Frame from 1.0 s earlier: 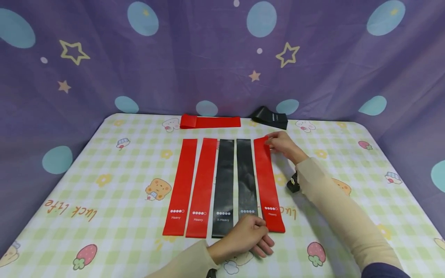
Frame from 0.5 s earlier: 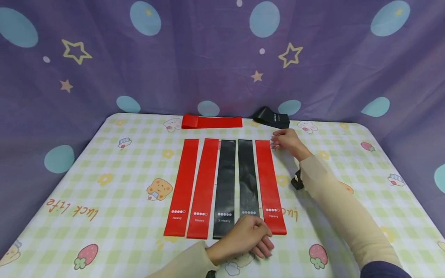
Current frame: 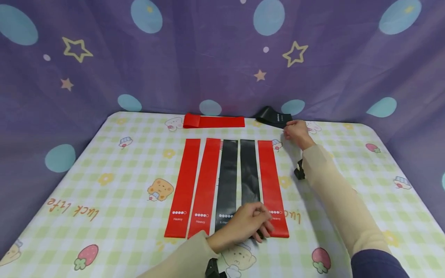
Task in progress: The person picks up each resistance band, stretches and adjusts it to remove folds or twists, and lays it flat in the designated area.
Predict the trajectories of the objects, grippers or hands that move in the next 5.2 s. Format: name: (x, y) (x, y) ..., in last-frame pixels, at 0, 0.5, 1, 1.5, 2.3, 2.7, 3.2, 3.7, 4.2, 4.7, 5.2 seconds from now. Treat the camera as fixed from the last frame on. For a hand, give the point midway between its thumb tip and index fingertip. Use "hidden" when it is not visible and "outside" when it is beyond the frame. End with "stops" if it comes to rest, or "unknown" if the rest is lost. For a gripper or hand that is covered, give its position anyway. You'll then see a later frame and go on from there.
black resistance band: (273, 117) (273, 117) (272, 118) (272, 118) (272, 121) (272, 123) (270, 127) (270, 131) (273, 136) (275, 139) (278, 146)
left hand: (267, 218) (261, 198) (262, 191) (262, 191) (264, 187) (263, 182) (264, 173) (267, 159) (270, 154) (268, 156) (270, 164)
right hand: (281, 127) (284, 125) (285, 125) (284, 127) (281, 130) (281, 135) (277, 141) (275, 150) (272, 162) (272, 169) (277, 155)

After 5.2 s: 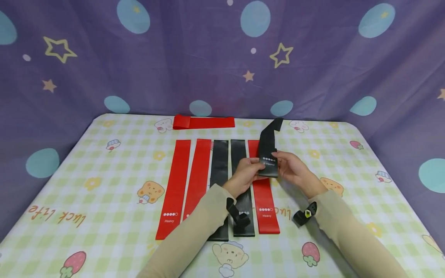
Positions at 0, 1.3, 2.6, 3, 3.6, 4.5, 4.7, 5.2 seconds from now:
black resistance band: (267, 144) (277, 170) (283, 183) (282, 186) (282, 189) (278, 189) stops
left hand: (260, 162) (275, 191) (289, 219) (289, 225) (287, 232) (280, 237) (275, 233) (259, 206)
right hand: (267, 154) (275, 140) (273, 144) unknown

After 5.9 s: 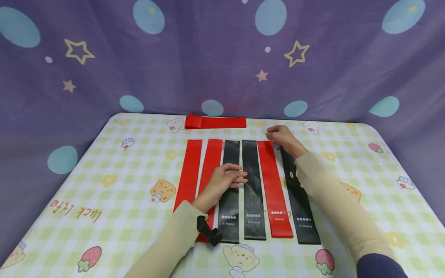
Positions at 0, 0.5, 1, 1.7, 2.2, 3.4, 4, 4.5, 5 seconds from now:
red resistance band: (215, 122) (215, 122) (215, 122) (214, 123) (216, 126) (215, 135) (223, 141) (226, 146) (231, 151)
left hand: (236, 170) (222, 155) (212, 146) (209, 145) (217, 144) (221, 139) (218, 140) (219, 135) (213, 134)
right hand: (262, 133) (249, 127) (247, 125) (243, 126) (239, 122) (228, 144) (227, 156) (227, 169) (235, 172)

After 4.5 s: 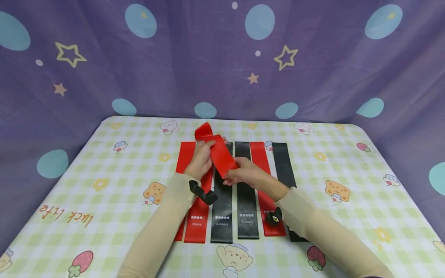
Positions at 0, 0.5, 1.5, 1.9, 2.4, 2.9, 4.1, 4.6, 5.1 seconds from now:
red resistance band: (218, 148) (224, 152) (231, 161) (233, 168) (232, 167) (233, 162) (241, 155) (243, 153) (246, 148)
left hand: (211, 137) (205, 136) (203, 137) (206, 137) (202, 137) (194, 137) (197, 147) (198, 155) (199, 153)
right hand: (219, 170) (227, 174) (246, 180) (249, 189) (255, 190) (265, 181) (286, 147) (291, 139) (292, 137)

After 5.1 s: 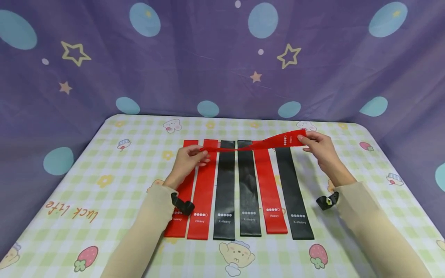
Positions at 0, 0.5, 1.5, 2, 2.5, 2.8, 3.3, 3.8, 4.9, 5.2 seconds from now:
red resistance band: (249, 147) (246, 154) (247, 169) (255, 173) (266, 182) (275, 184) (294, 187) (308, 188) stops
left hand: (202, 151) (195, 148) (205, 134) (223, 129) (240, 132) (250, 134) (271, 136) (287, 138) (288, 144) (288, 143)
right hand: (294, 136) (286, 151) (276, 188) (279, 205) (287, 216) (297, 220) (311, 223) (322, 225) stops

